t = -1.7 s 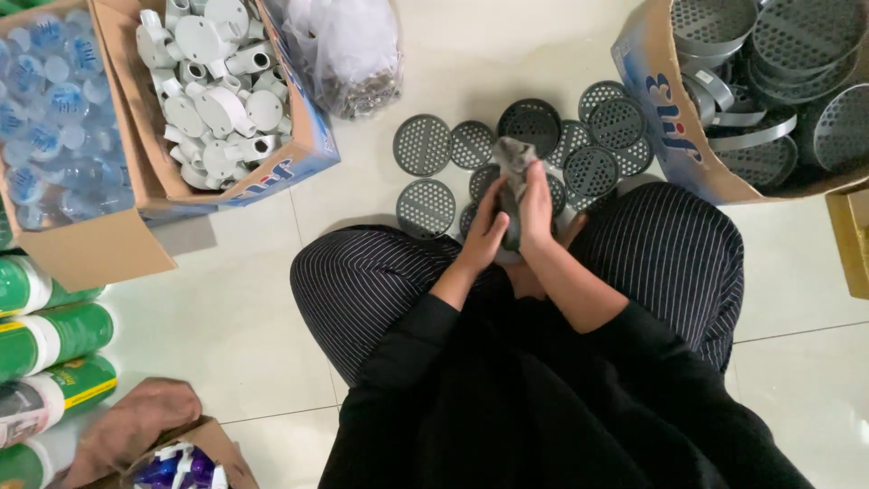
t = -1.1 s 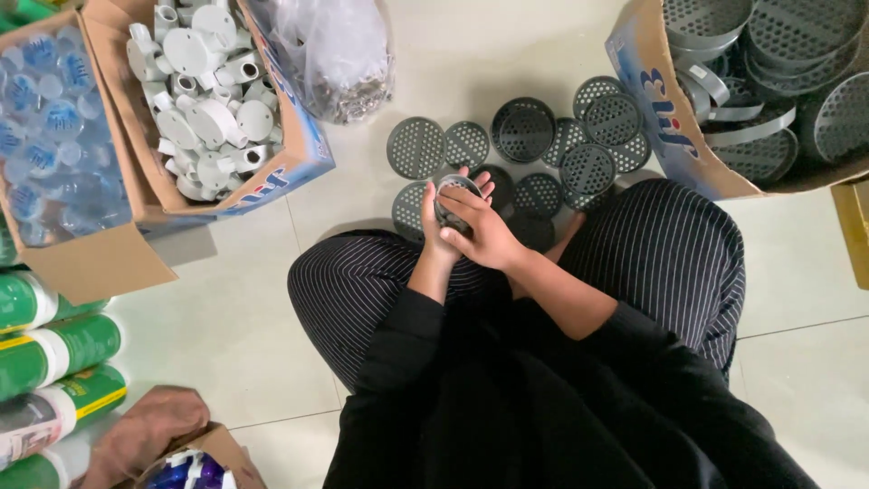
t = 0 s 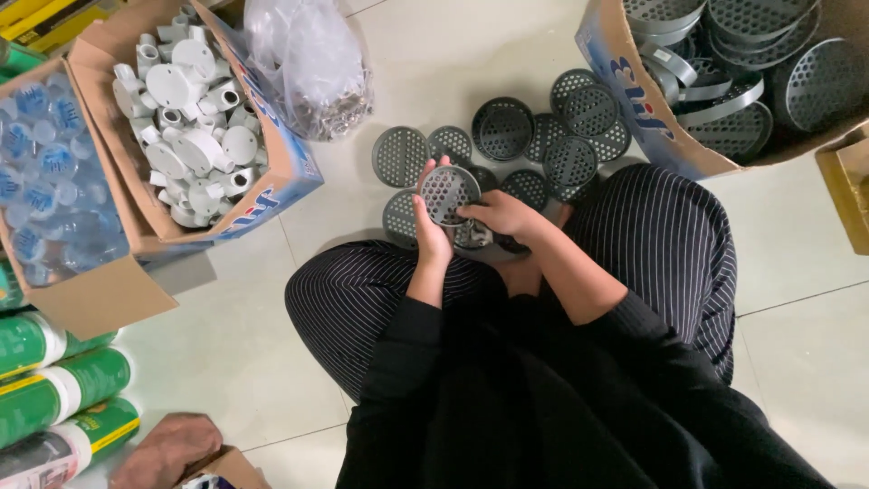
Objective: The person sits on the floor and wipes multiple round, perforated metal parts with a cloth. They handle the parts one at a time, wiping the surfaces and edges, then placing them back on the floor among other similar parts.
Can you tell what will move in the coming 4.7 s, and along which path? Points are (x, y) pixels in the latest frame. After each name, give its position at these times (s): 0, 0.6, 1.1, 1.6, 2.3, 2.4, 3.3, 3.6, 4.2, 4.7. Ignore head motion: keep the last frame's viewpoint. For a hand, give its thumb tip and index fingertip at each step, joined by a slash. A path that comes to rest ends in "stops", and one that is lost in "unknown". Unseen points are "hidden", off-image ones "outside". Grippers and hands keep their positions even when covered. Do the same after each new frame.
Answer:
grey wiping cloth: (474, 234) (543, 136) (503, 169) (505, 160) (452, 185) (450, 198) (460, 216) (480, 212) (457, 210) (491, 180)
grey perforated round cover: (449, 194) (723, 48) stops
grey perforated round cover: (478, 188) (478, 188) (477, 194) (475, 204) (454, 198) (454, 203) (467, 214) (460, 206) (457, 210) (471, 216)
large grey perforated round cover: (502, 129) (502, 129) (492, 150) (483, 176) stops
left hand: (411, 197)/(425, 165) (470, 190)/(475, 176) (477, 198)/(479, 187) (473, 201)/(466, 184) (420, 188)/(461, 171) (416, 192)/(445, 168) (464, 209)/(470, 214) (457, 194)/(443, 192) (447, 195)/(472, 180) (445, 199)/(486, 194)
right hand: (444, 202)/(465, 197) (548, 114)/(541, 106) (503, 167)/(506, 169) (498, 164)/(506, 144) (451, 217)/(445, 187) (451, 223)/(434, 205) (464, 192)/(462, 193) (481, 181)/(466, 183) (441, 221)/(463, 168) (488, 160)/(492, 164)

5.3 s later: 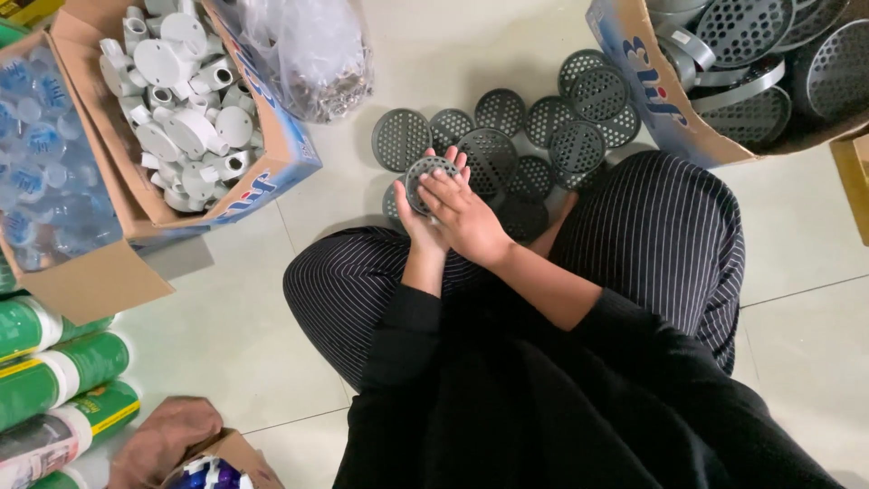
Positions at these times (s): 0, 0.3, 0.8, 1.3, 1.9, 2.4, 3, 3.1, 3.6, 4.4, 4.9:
grey wiping cloth: (487, 161) (484, 159) (468, 207) (624, 96) (461, 172) (495, 150) (470, 203) (473, 197) (472, 183) (493, 167) (478, 178)
grey perforated round cover: (433, 185) (458, 193) (443, 164) (738, 27) hidden hidden hidden hidden hidden hidden hidden
large grey perforated round cover: (486, 160) (486, 160) (486, 160) (486, 160) (473, 175) (462, 186) (436, 191) (435, 183) (456, 186) (449, 184) (455, 180)
left hand: (392, 180)/(429, 149) (435, 176)/(444, 156) (424, 158)/(411, 137) (490, 200)/(488, 195) (451, 176)/(462, 190) (425, 183)/(438, 195) (411, 177)/(432, 173) (408, 175)/(430, 166) (426, 175)/(432, 160) (405, 179)/(460, 166) (443, 168)/(439, 162)
right hand: (430, 214)/(417, 188) (485, 160)/(479, 138) (460, 181)/(466, 167) (657, 79)/(649, 61) (458, 166)/(455, 157) (487, 143)/(477, 146) (474, 164)/(462, 163) (482, 160)/(470, 160) (458, 170)/(465, 178) (487, 151)/(476, 169) (466, 165)/(471, 176)

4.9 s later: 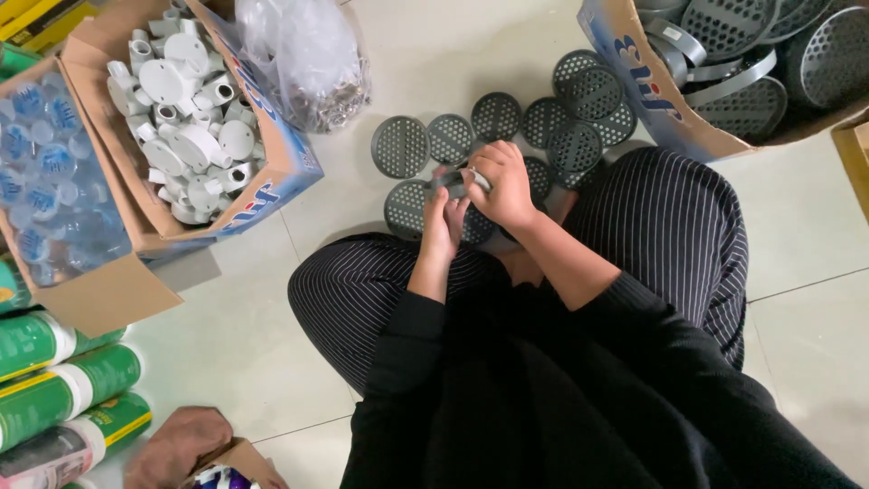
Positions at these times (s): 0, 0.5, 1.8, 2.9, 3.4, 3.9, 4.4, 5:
grey wiping cloth: (477, 179) (490, 174) (500, 157) (442, 164) (461, 192) (455, 212) (462, 166) (450, 151)
large grey perforated round cover: (455, 182) (446, 190) (451, 173) (442, 190) (442, 191) (440, 203) (430, 169) (453, 173)
left hand: (443, 171)/(439, 165) (408, 193)/(453, 167) (409, 178)/(431, 161) (410, 174)/(430, 146) (404, 181)/(418, 143) (418, 194)/(417, 164) (400, 175)/(432, 159) (440, 171)/(456, 161)
right hand: (465, 166)/(470, 178) (481, 160)/(477, 181) (486, 143)/(486, 168) (449, 201)/(446, 154) (487, 179)/(463, 191) (463, 207)/(457, 205) (470, 158)/(467, 140) (455, 164)/(447, 134)

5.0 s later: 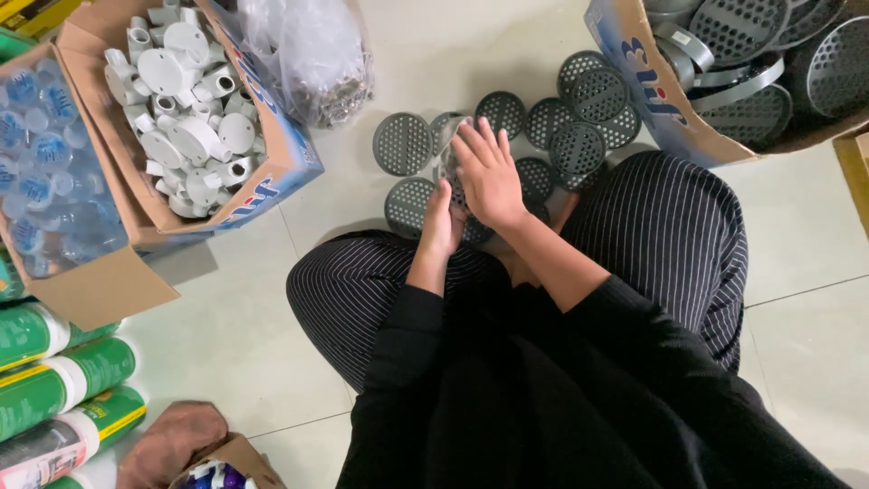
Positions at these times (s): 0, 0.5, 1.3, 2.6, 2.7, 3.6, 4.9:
grey wiping cloth: (454, 152) (428, 166) (628, 118) (495, 163) (490, 165) (476, 165) (478, 163)
large grey perforated round cover: (455, 174) (462, 163) (638, 37) hidden hidden hidden hidden
small dark perforated round cover: (529, 215) (529, 215) (529, 215) (492, 213) (494, 216) (481, 209) (466, 191)
left hand: (442, 172)/(459, 162) (427, 171)/(464, 160) (510, 206)/(508, 183) (502, 243)/(491, 184) (505, 248)/(496, 186) (492, 205)/(494, 189) (430, 181)/(445, 184)
right hand: (458, 166)/(450, 135) (436, 198)/(427, 171) (661, 65)/(644, 52) (500, 166)/(499, 158) (498, 162)/(499, 162) (492, 164)/(482, 155) (490, 160)/(481, 182)

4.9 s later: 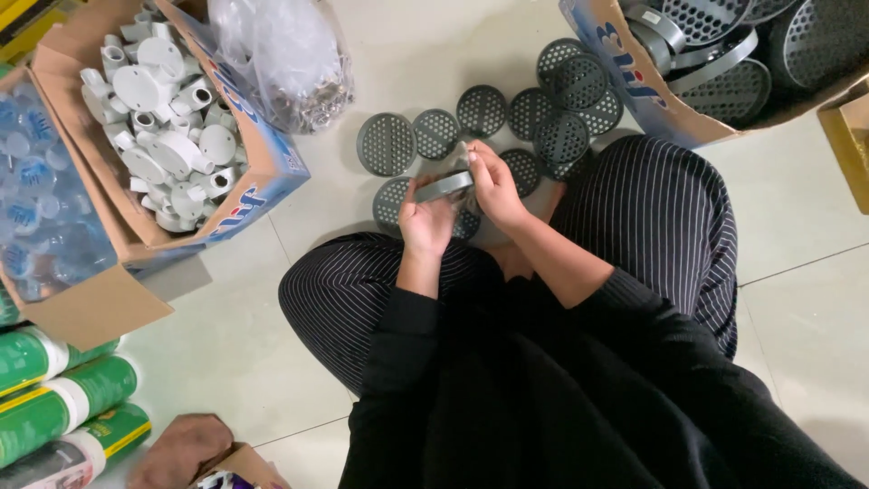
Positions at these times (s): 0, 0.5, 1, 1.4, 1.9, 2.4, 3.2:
grey wiping cloth: (456, 158) (435, 176) (447, 168) (439, 180) (438, 191) (451, 167) (445, 168)
left hand: (410, 179)/(426, 180) (414, 181)/(434, 188) (407, 176)/(428, 175) (408, 173)/(423, 174) (405, 176)/(428, 192) (405, 177)/(427, 166) (410, 178)/(420, 152)
right hand: (468, 153)/(462, 176) (444, 170)/(453, 185) (456, 161)/(453, 163) (445, 168)/(450, 190) (434, 180)/(446, 189) (462, 160)/(460, 182) (452, 180)/(461, 186)

